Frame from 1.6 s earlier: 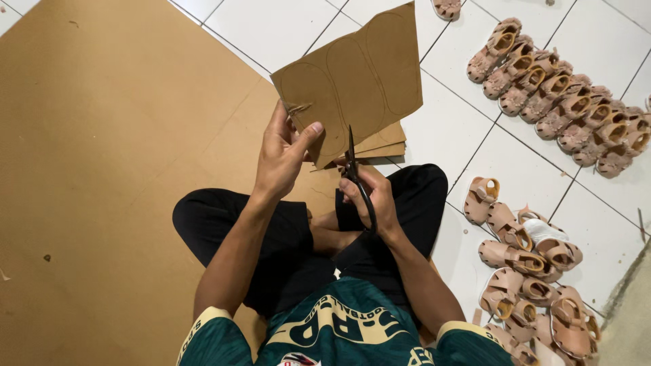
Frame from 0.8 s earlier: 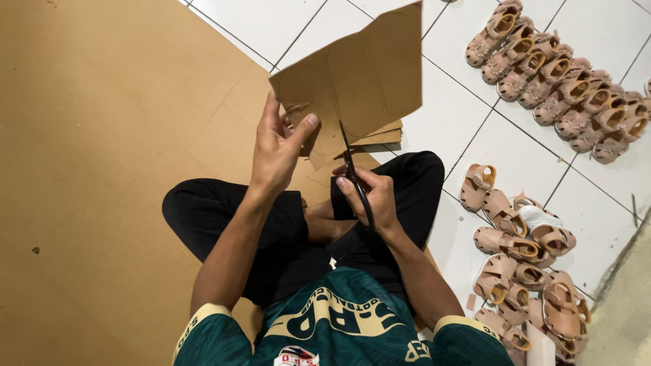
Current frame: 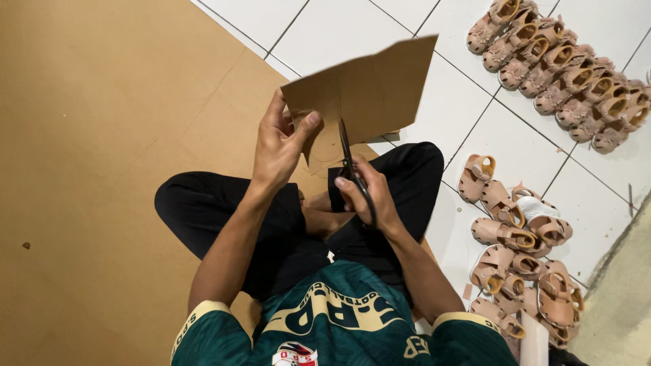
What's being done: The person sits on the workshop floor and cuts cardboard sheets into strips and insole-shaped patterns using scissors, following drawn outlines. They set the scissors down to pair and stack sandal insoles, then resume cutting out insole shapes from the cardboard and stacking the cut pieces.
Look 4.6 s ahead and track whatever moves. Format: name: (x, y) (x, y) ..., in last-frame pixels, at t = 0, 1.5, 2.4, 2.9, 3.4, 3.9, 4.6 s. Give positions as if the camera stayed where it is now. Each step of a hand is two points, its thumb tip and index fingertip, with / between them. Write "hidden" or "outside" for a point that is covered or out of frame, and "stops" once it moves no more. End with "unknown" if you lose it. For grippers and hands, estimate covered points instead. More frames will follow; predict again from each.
brown cardboard piece with insole outline: (351, 102) (353, 117) (350, 132) (347, 142) (344, 149) (340, 156) (331, 160)
left hand: (319, 113)/(308, 85) (324, 123)/(315, 95) (324, 125)/(323, 110) (327, 132)/(325, 120) (329, 137)/(326, 129) (332, 144)/(329, 136) (331, 143)/(320, 146)

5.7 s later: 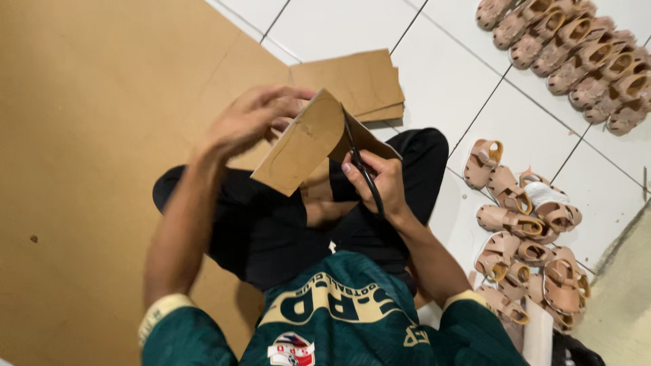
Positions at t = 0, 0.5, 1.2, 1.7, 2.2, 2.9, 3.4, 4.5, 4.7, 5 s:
black metal scissors: (357, 160) (334, 144) (336, 138) (341, 139) (344, 142) (345, 143) (336, 143) (339, 148) (339, 149) (338, 153)
brown cardboard piece with insole outline: (310, 140) (281, 109) (279, 128) (278, 123) (281, 128) (278, 121) (278, 101) (279, 91) (279, 88) (286, 85)
left hand: (308, 116)/(312, 103) (303, 104)/(281, 78) (311, 123)/(288, 94) (311, 124)/(289, 90) (315, 132)/(300, 96) (313, 128)/(304, 90) (304, 108)/(296, 105) (305, 118)/(298, 106) (307, 118)/(302, 105) (306, 116)/(301, 98)
right hand: (346, 164)/(346, 168) (322, 148)/(325, 148) (323, 147)/(325, 143) (324, 150)/(327, 144) (331, 152)/(332, 146) (333, 156)/(329, 144) (322, 150)/(322, 146) (327, 160)/(324, 150) (326, 162)/(326, 152) (325, 163)/(329, 157)

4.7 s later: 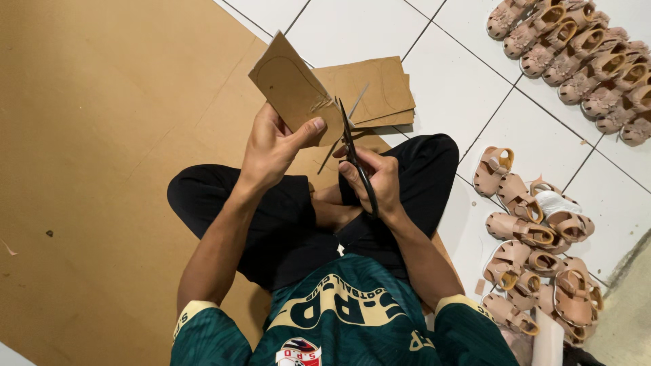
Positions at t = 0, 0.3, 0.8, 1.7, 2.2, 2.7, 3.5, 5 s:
black metal scissors: (351, 153) (350, 156) (348, 158) (348, 159) (355, 162) (355, 163) (362, 167) (360, 156)
brown cardboard piece with insole outline: (295, 91) (301, 89) (306, 99) (311, 100) (324, 115) (323, 120) (333, 135) (337, 156)
left hand: (321, 120)/(316, 108) (320, 119)/(315, 102) (319, 123)/(317, 111) (311, 111)/(306, 87) (322, 125)/(319, 100) (314, 111)/(310, 86) (328, 128)/(324, 105) (336, 133)/(337, 116)
right hand: (338, 164)/(338, 155) (336, 166)/(340, 160) (335, 166)/(338, 163) (337, 169)/(340, 164) (342, 167)/(341, 156) (339, 168)/(341, 146) (345, 167)/(339, 155) (340, 165)/(340, 142)

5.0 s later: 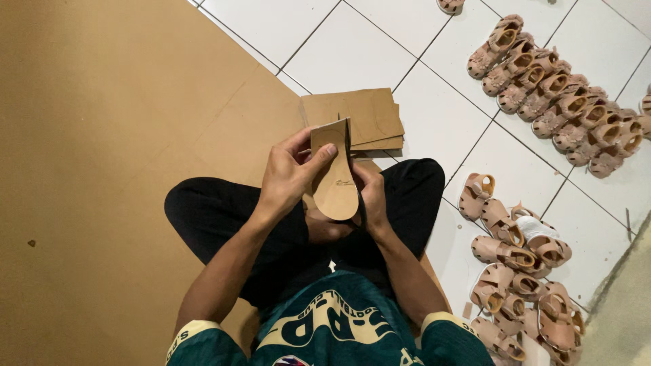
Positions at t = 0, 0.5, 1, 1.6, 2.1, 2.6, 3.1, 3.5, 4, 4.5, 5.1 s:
black metal scissors: (354, 173) (354, 174) (349, 176) (349, 179) (343, 151) (340, 148) (344, 153) (346, 153) (349, 155) (350, 160) (336, 160)
brown cardboard piece with insole outline: (334, 170) (332, 178) (324, 182) (312, 181) (303, 120) (302, 138) (301, 139) (301, 140) (300, 141) (296, 133) (288, 133)
left hand: (333, 149)/(335, 134) (335, 156)/(337, 140) (334, 158)/(336, 139) (323, 161)/(327, 137) (329, 131)/(299, 99) (319, 130)/(300, 110) (320, 134)/(302, 110) (322, 136)/(310, 111) (322, 140)/(313, 113) (317, 136)/(317, 112) (314, 128)/(308, 108)
right hand: (335, 180)/(336, 160) (338, 181)/(339, 166) (340, 185)/(339, 176) (340, 189)/(339, 182) (328, 150)/(329, 143) (330, 149)/(328, 154) (331, 157)/(327, 150) (333, 158)/(332, 152) (336, 163)/(335, 155) (335, 167)/(336, 160) (327, 166)/(321, 154)

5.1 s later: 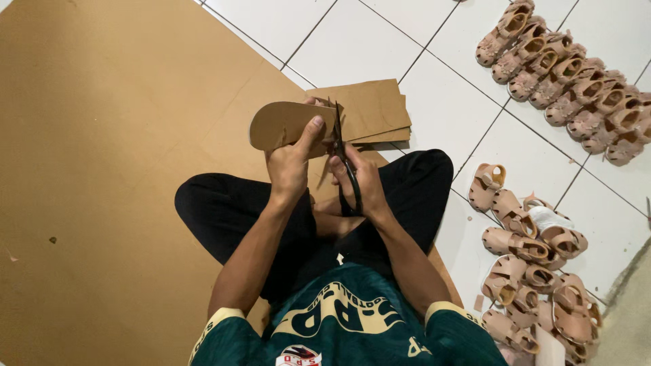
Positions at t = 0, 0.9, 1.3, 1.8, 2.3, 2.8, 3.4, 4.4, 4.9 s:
black metal scissors: (341, 153) (343, 150) (341, 150) (342, 152) (342, 154) (341, 155) (342, 158) (359, 159) (338, 171)
brown cardboard piece with insole outline: (292, 126) (292, 128) (289, 125) (289, 123) (287, 115) (287, 104) (290, 98) (275, 121) (274, 126)
left hand: (318, 120)/(311, 100) (321, 127)/(317, 107) (318, 129)/(316, 110) (321, 132)/(317, 123) (319, 127)/(315, 121) (315, 122)/(312, 111) (312, 121)/(310, 116) (301, 130)/(297, 123) (301, 139)/(297, 129)
right hand: (332, 158)/(326, 147) (329, 155)/(333, 151) (328, 158)/(329, 151) (330, 161)/(331, 155) (331, 163)/(330, 154) (329, 166)/(330, 158) (327, 168)/(332, 164) (344, 166)/(342, 158) (328, 185)/(321, 166)

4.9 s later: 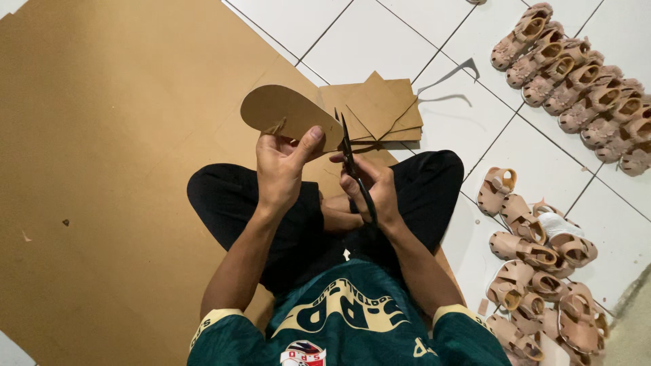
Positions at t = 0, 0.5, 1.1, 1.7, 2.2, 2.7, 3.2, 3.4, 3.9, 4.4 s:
black metal scissors: (350, 165) (353, 162) (356, 169) (360, 163) (352, 175) (351, 161) (379, 125) (382, 122) (393, 131) (402, 136)
brown cardboard piece with insole outline: (290, 118) (294, 115) (294, 108) (287, 136) (292, 154) (289, 158) (336, 149) (339, 145) (347, 152) (288, 107)
left hand: (316, 131)/(312, 121) (319, 131)/(319, 125) (318, 129)/(315, 116) (300, 132)/(300, 121) (313, 150)/(321, 141) (304, 147)/(298, 142) (338, 148)/(336, 140) (336, 148)/(338, 140) (346, 166)/(334, 115) (286, 116)/(262, 95)
right hand: (340, 178)/(333, 160) (343, 179)/(339, 160) (345, 186)/(347, 171) (343, 174)/(346, 154) (339, 195)/(338, 169) (340, 173)/(342, 165) (352, 138)/(358, 123) (357, 134)/(363, 121) (362, 143)/(373, 127) (385, 135)/(386, 130)

